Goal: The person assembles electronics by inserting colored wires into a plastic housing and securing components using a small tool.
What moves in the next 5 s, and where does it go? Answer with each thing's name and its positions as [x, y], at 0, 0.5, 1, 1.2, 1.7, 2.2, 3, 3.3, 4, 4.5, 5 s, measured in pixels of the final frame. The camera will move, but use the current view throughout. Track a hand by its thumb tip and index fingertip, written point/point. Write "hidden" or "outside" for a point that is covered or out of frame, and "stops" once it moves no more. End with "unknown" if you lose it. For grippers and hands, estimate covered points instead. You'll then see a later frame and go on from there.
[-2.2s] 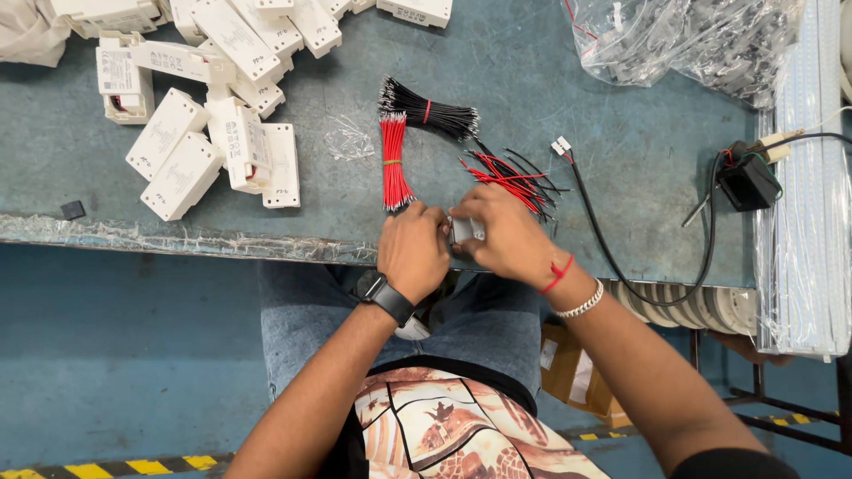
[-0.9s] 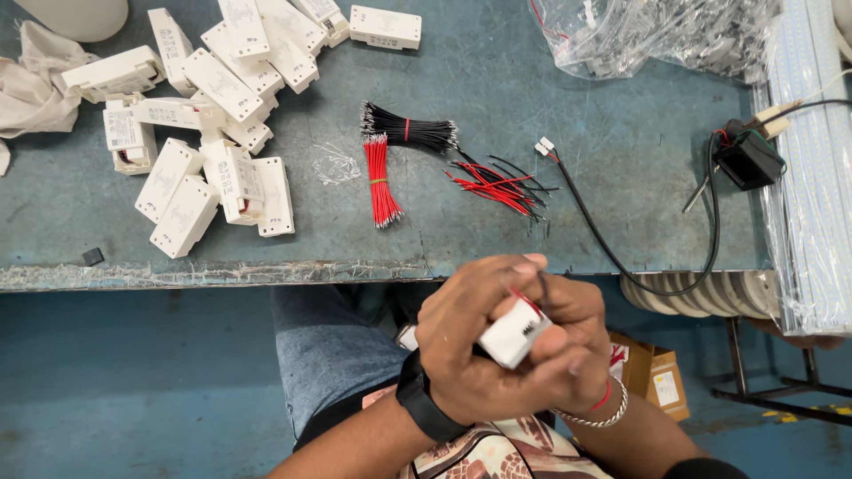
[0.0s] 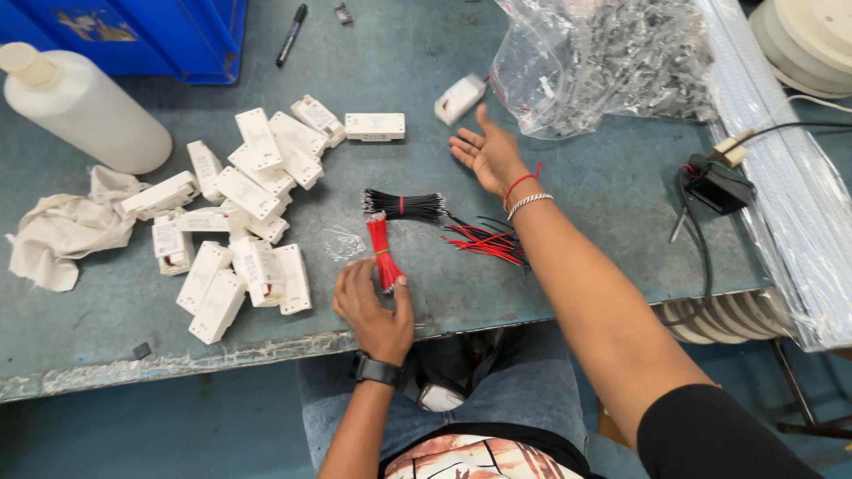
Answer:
white plastic housing: [459, 100] [447, 49] [447, 49] [447, 49] [447, 49] hidden hidden hidden hidden hidden hidden
white plastic housing: [374, 126] [374, 126] [374, 126] [377, 129] [467, 233] [473, 303] stops
thin metal tool: [679, 224] [679, 224] [679, 224] [679, 224] [679, 224] [679, 224] [668, 210] [665, 205] [658, 189] [505, 257] [464, 277]
small grey plastic cover: [475, 85] [468, 45] [468, 45] [468, 45] hidden hidden hidden hidden hidden hidden hidden
short black wire: hidden hidden hidden hidden hidden hidden hidden hidden [467, 246] [454, 293] [443, 286]
short red wire: hidden hidden hidden hidden hidden hidden hidden hidden [472, 252] [438, 302] hidden
left hand: [402, 282]/[373, 260] [413, 282]/[379, 258] [414, 286]/[387, 258] [411, 286]/[382, 258] [409, 291]/[379, 261] [488, 318]/[465, 289] [509, 250]/[515, 241] [507, 238]/[512, 239] [465, 259]/[467, 254] [435, 304]/[434, 303] [432, 300]/[426, 302]
right hand: [479, 114]/[470, 118] [386, 213]/[389, 189] [406, 179]/[404, 159] [398, 157]/[386, 141] [492, 234]/[480, 224] [476, 346]/[466, 300] [660, 212]/[678, 214] [663, 214]/[668, 227] [663, 209]/[653, 203] [494, 279]/[510, 219] [464, 287]/[461, 254]

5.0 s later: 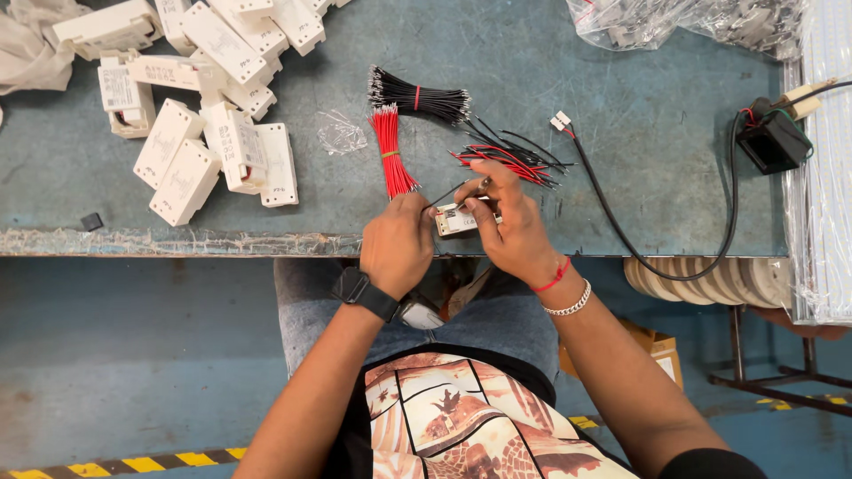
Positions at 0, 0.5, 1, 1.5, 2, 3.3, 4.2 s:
thin metal tool: [477, 189] [463, 193] [462, 197] [484, 190] [481, 194] [464, 204] [663, 134]
short black wire: [446, 196] [444, 200] [447, 204] [450, 208] [443, 218] hidden hidden
short red wire: hidden hidden hidden hidden [436, 215] [387, 207] hidden
left hand: [431, 209]/[424, 210] [440, 210]/[427, 212] [444, 215]/[439, 212] [429, 234]/[438, 213] [426, 235]/[430, 222] [433, 225]/[435, 220] [446, 224]/[443, 219]
right hand: [472, 201]/[479, 161] [460, 203]/[457, 170] [462, 204]/[459, 173] [474, 202]/[482, 157] [471, 205]/[474, 163] [465, 211]/[461, 185] [635, 132]/[658, 111]

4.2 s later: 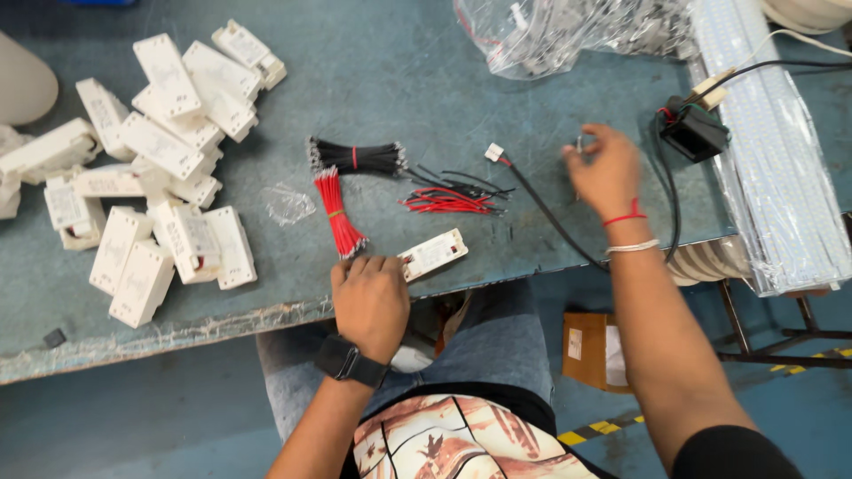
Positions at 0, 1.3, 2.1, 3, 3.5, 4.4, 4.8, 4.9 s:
small grey plastic cover: hidden hidden [434, 167] [433, 235] [410, 266] [404, 264] stops
right hand: [565, 152]/[580, 129] [510, 53]/[516, 33] [446, 171]/[430, 157] [431, 248]/[422, 221] [417, 280]/[398, 255] [408, 280]/[392, 247] [403, 283]/[387, 249] [403, 281]/[384, 249]

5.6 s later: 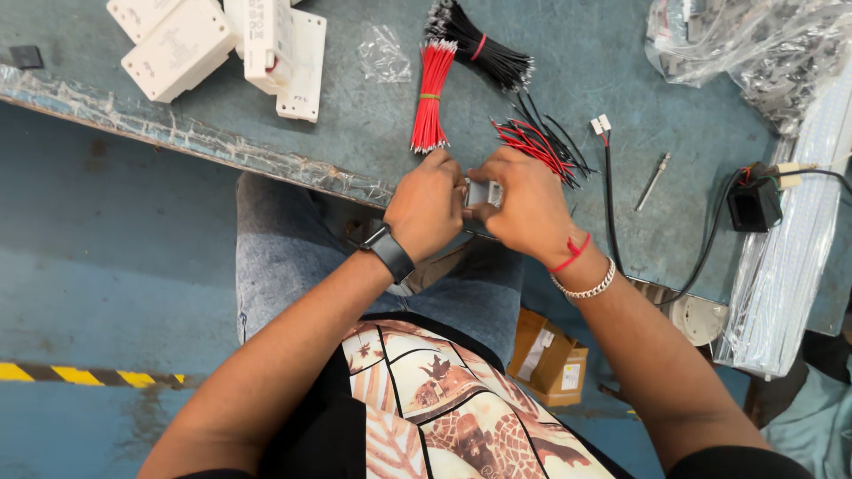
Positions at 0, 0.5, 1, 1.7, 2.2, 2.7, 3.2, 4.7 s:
white plastic housing: [483, 197] [523, 246] [544, 320] [511, 275] [511, 270] [562, 252] [574, 253] [615, 99]
small grey plastic cover: [479, 193] hidden hidden hidden [513, 242] [574, 232] [591, 231] [636, 68]
short black wire: hidden hidden [625, 374] [594, 219] [545, 157] hidden hidden hidden
short red wire: hidden [571, 216] [589, 328] [557, 208] [494, 162] [599, 152] [619, 160] [659, 48]
left hand: [461, 190]/[458, 189] [536, 276]/[484, 156] [642, 362]/[599, 256] [583, 257]/[583, 245] [524, 194]/[545, 205] [612, 267]/[598, 208] outside [536, 209]/[532, 201]
right hand: [474, 215]/[475, 180] [515, 271]/[524, 225] [566, 341]/[547, 280] [561, 272]/[530, 238] [535, 288]/[522, 224] [561, 277]/[576, 220] [591, 276]/[599, 225] [609, 117]/[645, 68]

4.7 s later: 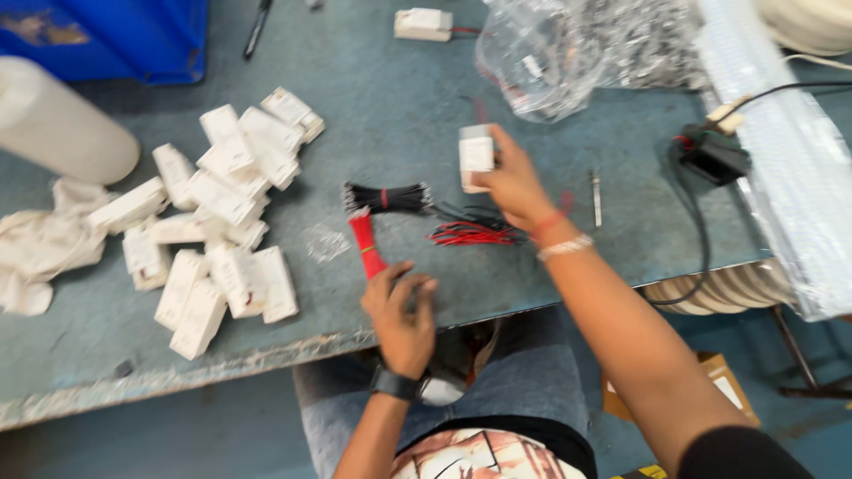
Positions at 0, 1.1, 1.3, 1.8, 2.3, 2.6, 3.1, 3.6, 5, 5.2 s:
white plastic housing: [477, 158] [445, 143] [414, 133] [417, 38] stops
white plastic housing: [228, 140] [228, 140] [228, 140] [228, 140] [361, 151] [467, 272] [456, 270] stops
small grey plastic cover: [474, 132] [436, 120] [396, 125] [390, 28] [390, 28] [390, 28] [390, 28] [390, 28] hidden hidden
short black wire: hidden hidden [348, 115] hidden hidden hidden [361, 30] [361, 30] hidden hidden
short red wire: [479, 110] [433, 92] [364, 116] [359, 25] [359, 25] [359, 25] [359, 25] [359, 25] hidden hidden
short black wire: hidden hidden hidden hidden hidden hidden hidden [451, 210] [465, 277] [455, 278]
short red wire: hidden hidden hidden hidden hidden hidden hidden [444, 217] [421, 288] [447, 284]
left hand: [435, 283]/[428, 280] [441, 293]/[432, 288] [441, 294]/[432, 289] [438, 296]/[427, 289] [437, 294]/[426, 289] [426, 298]/[407, 283] [380, 244]/[339, 221] [419, 260]/[399, 236] [421, 258]/[428, 254] [441, 288]/[446, 283]
right hand: [471, 177]/[474, 131] [440, 145]/[441, 106] [417, 137]/[408, 103] [261, 157]/[240, 110] [375, 154]/[370, 138] [481, 269]/[483, 259] [474, 245]/[481, 234] [469, 216]/[471, 209] [459, 277]/[456, 275] [450, 289]/[450, 285]

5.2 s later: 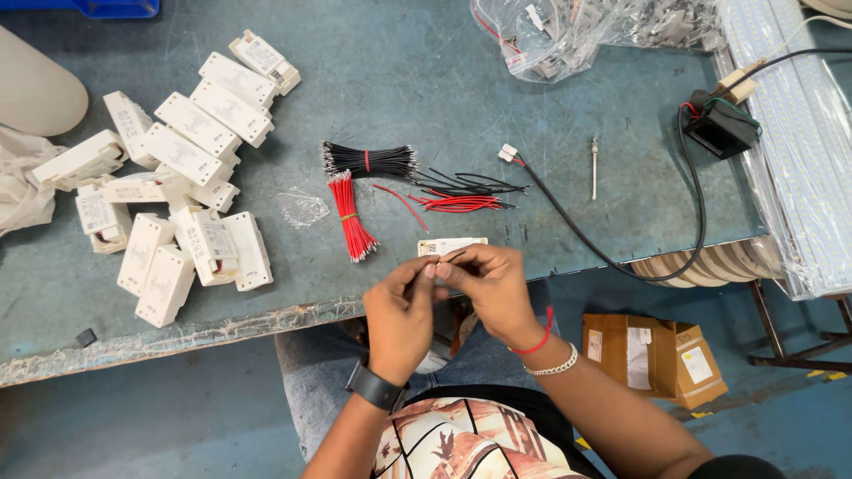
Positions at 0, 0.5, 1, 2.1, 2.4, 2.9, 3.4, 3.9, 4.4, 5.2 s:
white plastic housing: [451, 249] [451, 249] [451, 249] [436, 263] [433, 264] [439, 277] [456, 266] [445, 259] [436, 266] [453, 253]
thin metal tool: [594, 168] [593, 158] [510, 214] [439, 236] [428, 248] [508, 250] [539, 244] [444, 238] [426, 245] [549, 160]
short black wire: [446, 258] [411, 249] [417, 252] [424, 258] [425, 260] hidden hidden hidden hidden [426, 252]
short red wire: [437, 265] hidden hidden [415, 267] hidden hidden hidden hidden hidden [425, 262]
left hand: [430, 269]/[435, 263] [395, 256]/[395, 253] [415, 260]/[413, 255] [414, 264]/[409, 264] [421, 266]/[416, 266] [431, 262]/[429, 249] [431, 263]/[430, 258] [416, 260]/[421, 253] [414, 257]/[418, 253] [420, 254]/[418, 253]
right hand: [440, 271]/[440, 266] [586, 160]/[604, 158] [509, 216]/[513, 179] [445, 241]/[436, 211] [440, 251]/[425, 231] [441, 262]/[426, 238] [461, 258]/[452, 210] [453, 238]/[443, 201] [445, 246]/[421, 219] [546, 161]/[566, 117]

